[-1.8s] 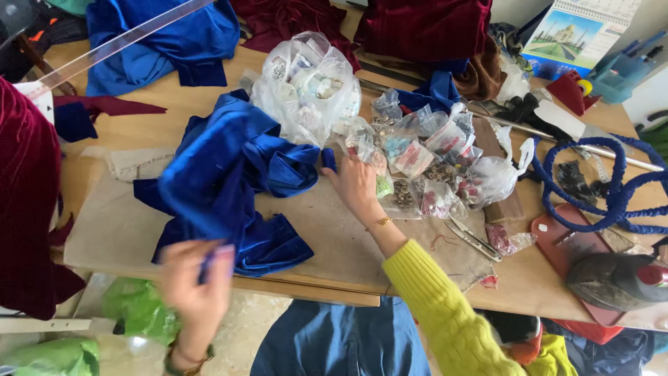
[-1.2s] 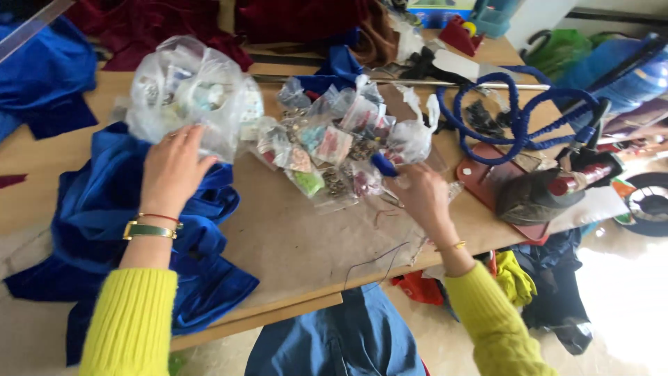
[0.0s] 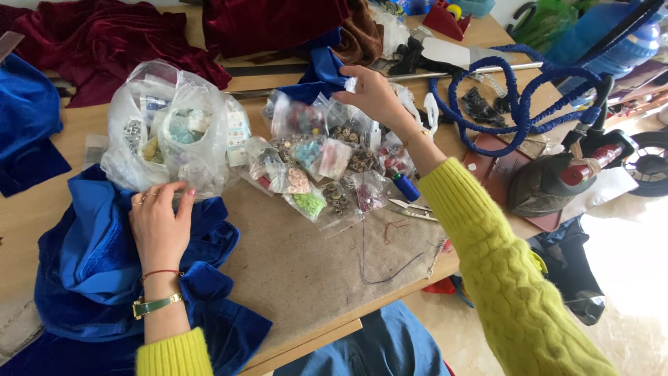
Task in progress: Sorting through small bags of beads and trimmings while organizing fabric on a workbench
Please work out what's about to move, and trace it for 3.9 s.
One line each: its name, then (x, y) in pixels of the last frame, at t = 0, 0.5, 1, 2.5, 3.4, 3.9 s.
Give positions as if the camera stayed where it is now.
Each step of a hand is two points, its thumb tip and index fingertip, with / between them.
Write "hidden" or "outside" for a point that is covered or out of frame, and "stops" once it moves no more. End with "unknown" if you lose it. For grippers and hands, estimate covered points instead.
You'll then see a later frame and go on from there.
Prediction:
large plastic bag of trimmings: (167, 131) (167, 131) (167, 131) (184, 154) (181, 160) (185, 160)
knotted bag of gold buttons: (350, 127) (343, 121) (333, 82) (354, 115) stops
left hand: (192, 191)/(185, 189) (192, 191)/(183, 187) (174, 186)/(165, 185) (168, 188)/(158, 203) (192, 209)/(120, 186) (190, 204)/(112, 183)
right hand: (333, 94)/(341, 68) (352, 115)/(357, 107) (350, 72)/(354, 70) (191, 162)/(176, 145) (203, 154)/(196, 149) (207, 129)/(212, 126)

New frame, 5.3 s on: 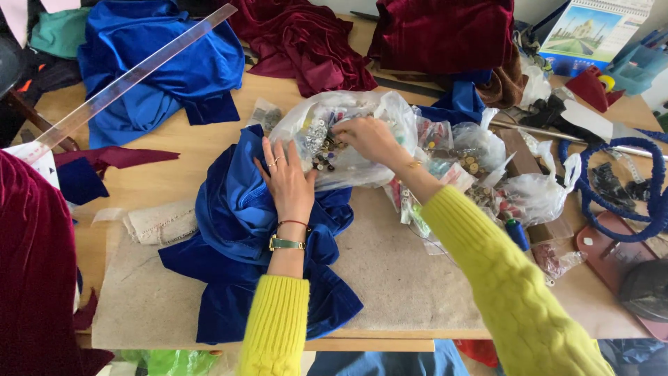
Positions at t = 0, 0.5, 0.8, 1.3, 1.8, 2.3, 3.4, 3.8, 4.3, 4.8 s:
large plastic bag of trimmings: (342, 136) (341, 133) (340, 135) (343, 134) (353, 137) (357, 142) stops
clear packet with blue label: hidden (333, 108) (342, 106) (387, 218) (387, 218) (401, 224) (478, 302) (451, 289) (442, 283) (440, 283)
left hand: (314, 176)/(292, 146) (316, 176)/(291, 144) (317, 175)/(290, 143) (301, 168)/(292, 142) (341, 169)/(330, 154) (403, 256)/(403, 249) (465, 333)/(464, 314) (423, 293)/(417, 279) (485, 313)/(466, 311) (469, 315)/(468, 312)
right hand: (337, 138)/(329, 132) (344, 127)/(346, 94) (347, 128)/(347, 120) (407, 265)/(402, 242) (585, 315)/(594, 298) (558, 326)/(563, 312) (500, 283)/(498, 282) (496, 296)/(490, 294) (470, 307)/(479, 324) (474, 313)/(470, 303)

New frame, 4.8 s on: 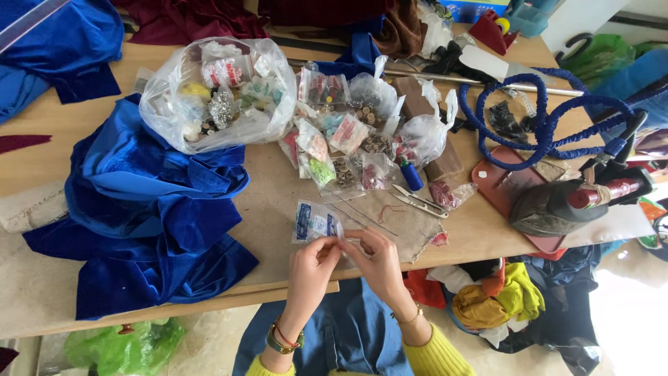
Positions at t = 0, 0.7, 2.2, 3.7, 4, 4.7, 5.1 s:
clear packet with blue label: (318, 223) (321, 224) (312, 215) (311, 203) (319, 201) (324, 199) (315, 192)
left hand: (341, 247)/(343, 245) (341, 246)/(345, 249) (325, 234)/(323, 236) (335, 222)/(333, 220) (323, 226)/(317, 230) (302, 208)/(300, 207) (280, 190)/(285, 182)
right hand: (342, 243)/(341, 236) (346, 239)/(348, 247) (351, 215)/(354, 214) (340, 222)/(344, 212) (352, 214)/(355, 212) (354, 204)/(353, 205) (347, 209)/(350, 209)

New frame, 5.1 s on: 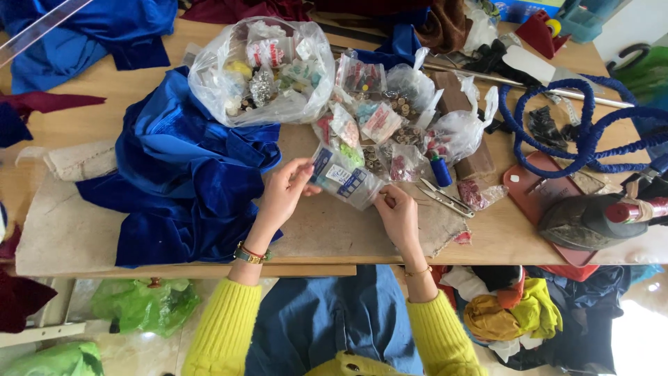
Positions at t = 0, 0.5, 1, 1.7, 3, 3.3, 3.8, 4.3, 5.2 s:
clear packet with blue label: (344, 178) (313, 181) (308, 180) (330, 183) (336, 182) (339, 184) (318, 167) (297, 169) (297, 169)
strand of dark thread: hidden hidden hidden hidden hidden hidden (373, 205) (368, 208) (359, 213)
left hand: (312, 170)/(317, 164) (286, 176)/(286, 170) (302, 190)/(293, 164) (323, 188)/(316, 176) (340, 189)/(331, 183) (343, 192)/(335, 188) (325, 173)/(315, 171) (316, 219)/(280, 194) (302, 305)/(305, 295)
right hand: (374, 197)/(376, 198) (347, 198)/(347, 193) (326, 205)/(328, 192) (350, 203)/(344, 195) (343, 200)/(351, 192) (346, 196)/(355, 192) (381, 184)/(379, 187) (355, 192)/(353, 194) (294, 214)/(294, 211)

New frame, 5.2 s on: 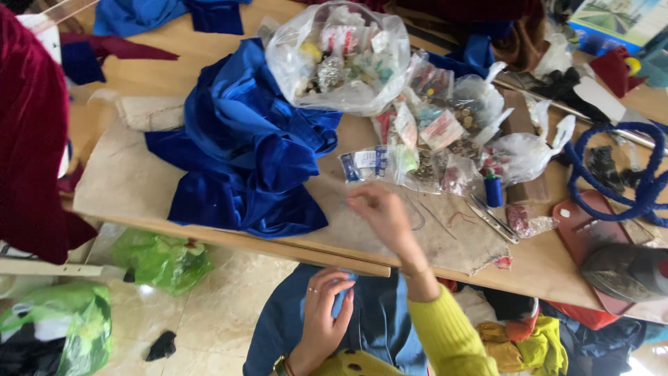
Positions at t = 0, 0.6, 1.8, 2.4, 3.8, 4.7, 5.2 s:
left hand: (350, 292)/(353, 283) (399, 184)/(406, 138) (411, 148)/(408, 143) (412, 154)/(410, 154) (418, 159)/(411, 165) (417, 154)/(407, 162) (416, 152)/(407, 160)
right hand: (349, 202)/(348, 199) (420, 166)/(422, 161) (417, 149)/(419, 148) (416, 163)/(417, 165) (424, 170)/(423, 172) (422, 172)/(425, 170) (418, 173)/(422, 170)

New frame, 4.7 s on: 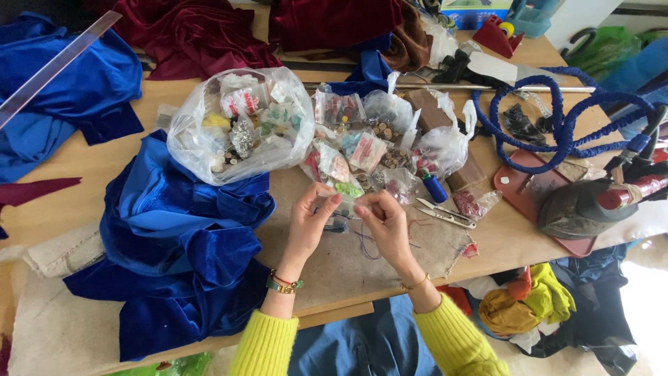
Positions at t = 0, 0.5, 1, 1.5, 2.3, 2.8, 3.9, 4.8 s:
clear packet with blue label: (339, 218) (339, 218) (339, 218) (339, 218) (339, 218) (339, 218) (366, 168) (231, 135)
left hand: (342, 196)/(337, 205) (339, 195)/(335, 205) (341, 197)/(332, 210) (342, 195)/(344, 192) (352, 209)/(349, 199) (345, 197)/(354, 206) (294, 178)/(267, 145) (305, 168)/(281, 145)
right hand: (355, 208)/(358, 204) (351, 212)/(354, 206) (352, 210)/(355, 202) (356, 205)/(359, 205) (352, 210)/(356, 209) (363, 211)/(367, 213) (385, 167)/(390, 170) (299, 128)/(304, 113)

